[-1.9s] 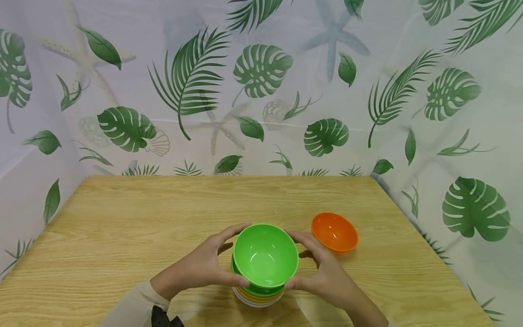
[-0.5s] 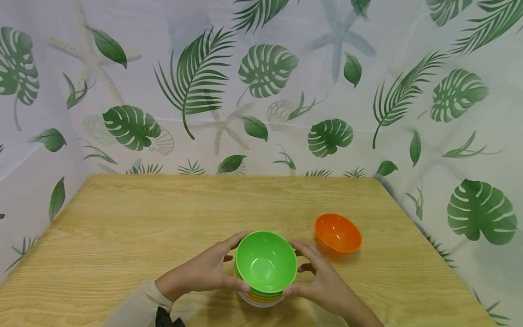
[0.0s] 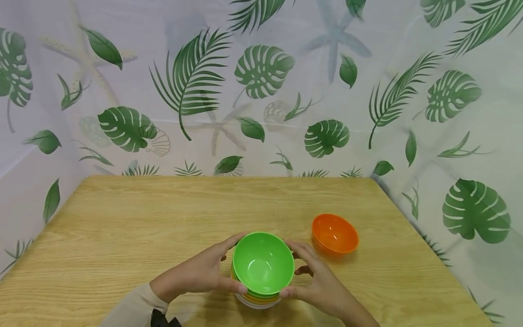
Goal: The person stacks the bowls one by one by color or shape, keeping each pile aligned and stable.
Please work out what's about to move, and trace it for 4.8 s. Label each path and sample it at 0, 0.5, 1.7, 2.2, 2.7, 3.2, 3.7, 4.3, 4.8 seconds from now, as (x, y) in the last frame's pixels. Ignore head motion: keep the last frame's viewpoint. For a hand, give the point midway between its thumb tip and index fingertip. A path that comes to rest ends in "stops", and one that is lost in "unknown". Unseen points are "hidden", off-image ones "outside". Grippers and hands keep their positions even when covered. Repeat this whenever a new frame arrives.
left hand: (259, 248) (258, 249) (275, 211) (320, 210) (324, 211) (322, 212) (321, 213) (318, 211) (312, 208)
right hand: (286, 254) (287, 254) (315, 230) (349, 222) (378, 225) (357, 229) (352, 230) (354, 225) (352, 217)

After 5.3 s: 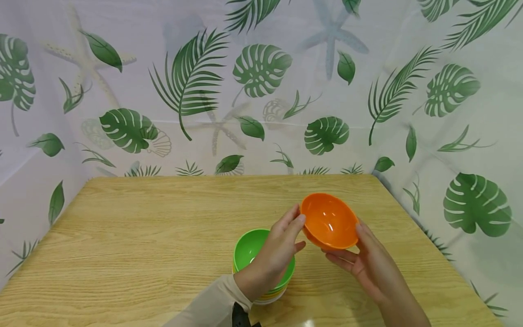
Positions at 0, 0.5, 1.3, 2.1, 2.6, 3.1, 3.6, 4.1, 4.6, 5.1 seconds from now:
orange plastic bowl: (329, 222) (322, 226) (308, 219) (306, 222) (288, 229) (276, 236) (266, 243) (263, 249) (263, 253) (263, 254)
left hand: (308, 203) (307, 202) (292, 197) (294, 212) (281, 218) (270, 222) (261, 228) (260, 234) (259, 241) (259, 242)
right hand: (349, 215) (344, 218) (334, 220) (332, 221) (315, 227) (300, 232) (292, 239) (288, 244) (287, 248) (286, 248)

